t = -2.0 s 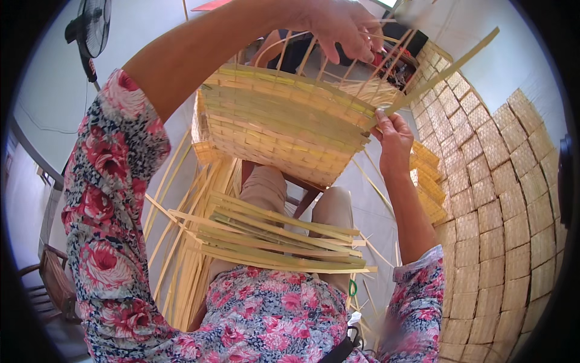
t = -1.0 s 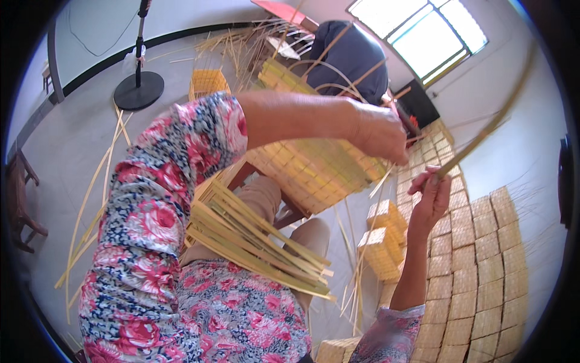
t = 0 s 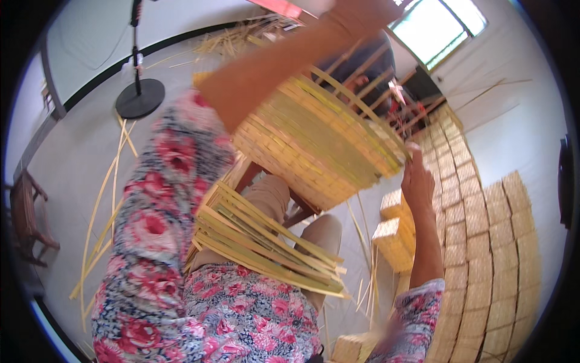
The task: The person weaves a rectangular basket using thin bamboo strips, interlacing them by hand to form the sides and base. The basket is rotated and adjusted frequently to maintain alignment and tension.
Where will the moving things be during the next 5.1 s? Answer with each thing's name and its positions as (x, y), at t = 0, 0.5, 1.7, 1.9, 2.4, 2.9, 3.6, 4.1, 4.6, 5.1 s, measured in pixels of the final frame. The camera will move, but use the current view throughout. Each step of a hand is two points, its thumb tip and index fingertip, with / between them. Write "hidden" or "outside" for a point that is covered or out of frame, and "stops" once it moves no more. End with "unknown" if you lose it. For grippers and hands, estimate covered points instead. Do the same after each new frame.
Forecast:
woven bamboo basket with tall side panel: (313, 141) (319, 142) (329, 158) (333, 145) (324, 144) (317, 151) (302, 160) (307, 162) (306, 166) (321, 151)
green bamboo strip: (353, 95) (344, 86) (382, 129) (373, 123) (349, 105) (336, 112) (321, 130) (322, 132) (324, 134) (342, 110)
left hand: outside (308, 95)/(336, 74) (298, 98)/(302, 75) (275, 99)/(271, 75) (276, 102)/(274, 105) (271, 116)/(264, 120) (260, 127)/(251, 121) (248, 125)/(245, 120) (250, 122)/(247, 116) (248, 127)/(256, 115)
right hand: (409, 164)/(409, 149) (415, 152)/(417, 150) (431, 188)/(431, 185) (435, 197)/(443, 193) (375, 146)/(381, 120) (345, 140)/(351, 117) (330, 149)/(330, 134) (323, 149)/(326, 134) (320, 145)/(323, 133) (367, 158)/(374, 134)

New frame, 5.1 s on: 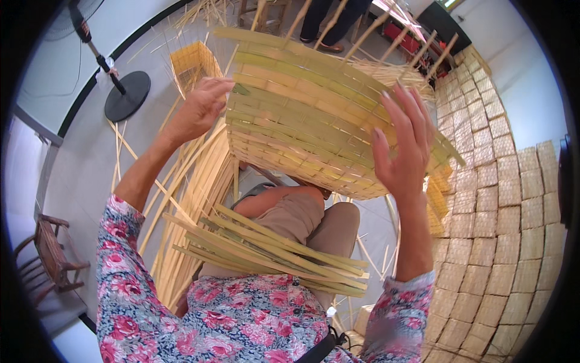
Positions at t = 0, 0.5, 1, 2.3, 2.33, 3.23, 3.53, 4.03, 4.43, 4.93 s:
woven bamboo basket with tall side panel: (317, 123) (311, 119) (331, 112) (349, 150) (349, 151) (331, 104) (330, 103) (334, 102) (339, 94) (340, 102)
green bamboo strip: (340, 65) (315, 68) hidden hidden hidden hidden hidden hidden hidden hidden
left hand: (229, 104)/(237, 88) (227, 154)/(230, 134) (351, 178)/(359, 164) (425, 149)/(417, 147) (424, 148)/(417, 147) (411, 150)/(436, 112) (390, 141)/(421, 112) (395, 152)/(419, 119) (365, 158)/(397, 120) (364, 161)/(368, 142)
right hand: (381, 130)/(387, 98) (337, 166)/(348, 142) (401, 141)/(395, 124) (426, 154)/(420, 140) (426, 154)/(419, 140) (422, 137)/(413, 138) (419, 133)/(411, 140) (412, 134)/(414, 136) (434, 134)/(430, 132) (463, 136)/(464, 135)

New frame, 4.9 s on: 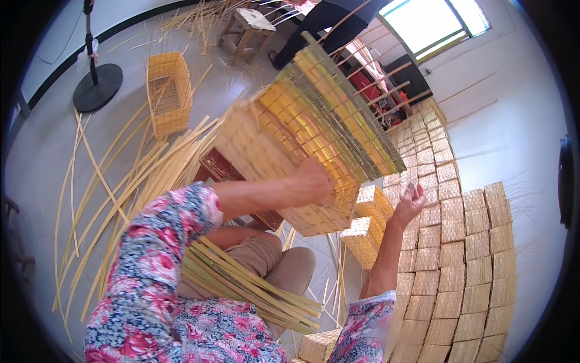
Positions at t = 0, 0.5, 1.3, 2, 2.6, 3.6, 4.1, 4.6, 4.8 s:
woven bamboo basket with tall side panel: (304, 145) (277, 159) (268, 169) (269, 175) (264, 168) (260, 170) (274, 159) (293, 164) (292, 166)
left hand: (318, 201)/(324, 184) (348, 218)/(352, 212) (263, 68)/(294, 92) (289, 104)/(294, 96) (267, 81)/(295, 83) (287, 100)/(294, 86) (271, 100)/(274, 87) (259, 100)/(264, 77) (230, 123)/(237, 111)
right hand: (411, 184)/(412, 183) (320, 154)/(322, 129) (289, 99)/(286, 103) (297, 106)/(283, 102) (272, 115)/(307, 74) (278, 126)/(306, 76) (281, 144)/(309, 99) (286, 246)/(286, 234) (293, 225)/(297, 215)

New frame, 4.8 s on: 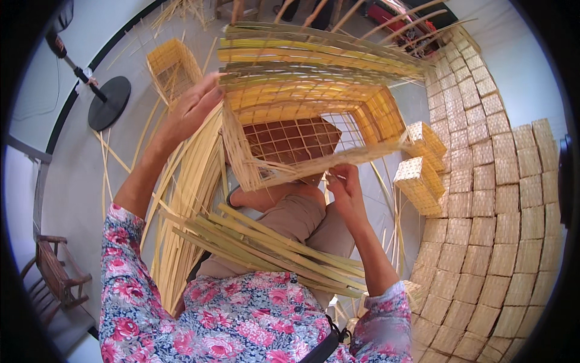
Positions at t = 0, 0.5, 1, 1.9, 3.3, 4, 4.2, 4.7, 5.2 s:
woven bamboo basket with tall side panel: (308, 113) (284, 85) (304, 83) (314, 110) (310, 89) (299, 87) (296, 78) (298, 87) (297, 89)
left hand: (221, 89)/(229, 73) (281, 174)/(291, 155) (322, 172)/(347, 158) (397, 75)/(401, 83) (397, 117)/(405, 110) (354, 98)/(355, 95) (360, 101)/(363, 97) (373, 111)/(378, 104) (364, 113)/(365, 110)
right hand: (331, 179)/(334, 166) (373, 116)/(348, 112) (430, 114)/(417, 103) (412, 112)/(403, 106) (412, 108)/(405, 105) (422, 111)/(423, 100) (390, 108)/(387, 104) (391, 116)/(389, 109) (393, 123)/(397, 121)

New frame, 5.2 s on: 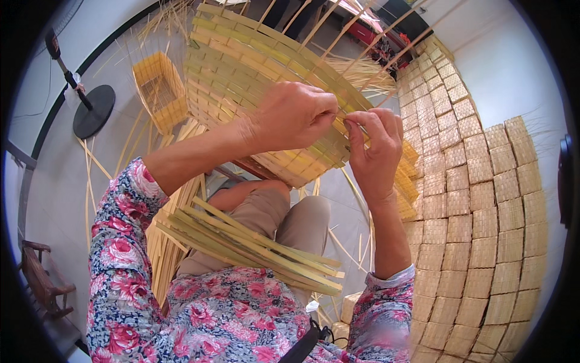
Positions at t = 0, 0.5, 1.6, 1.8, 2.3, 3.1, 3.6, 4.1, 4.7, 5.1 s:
woven bamboo basket with tall side panel: (267, 95) (271, 96) (275, 100) (275, 96) (276, 97) (273, 97) (252, 98) (254, 91) (255, 96) (251, 104)
left hand: (325, 114)/(327, 112) (346, 89)/(343, 84) (350, 92)/(342, 91) (352, 93)/(349, 91) (356, 98)/(354, 102) (347, 87)/(344, 87) (353, 116)/(363, 107) (372, 136)/(367, 133) (351, 140)/(357, 135) (346, 134)/(349, 127)
right hand: (351, 122)/(355, 120) (359, 115)/(361, 112) (345, 106)/(347, 106) (359, 103)/(359, 98) (374, 101)/(372, 93) (380, 133)/(376, 126) (363, 145)/(362, 143) (358, 162)/(366, 141) (369, 158)/(371, 144) (362, 128)/(356, 119)

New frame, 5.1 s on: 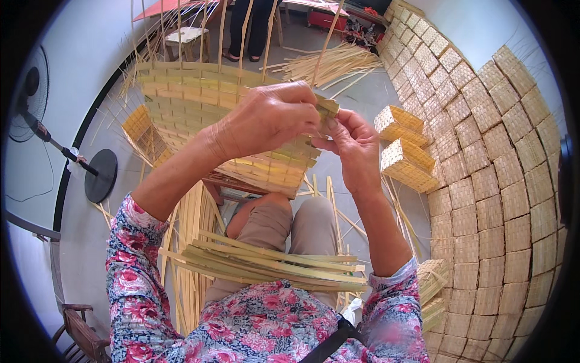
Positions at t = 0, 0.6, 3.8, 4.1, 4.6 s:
woven bamboo basket with tall side panel: (236, 127) (231, 128) (243, 124) (243, 124) (253, 128)
left hand: (311, 129)/(312, 121) (310, 115)/(310, 109) unknown

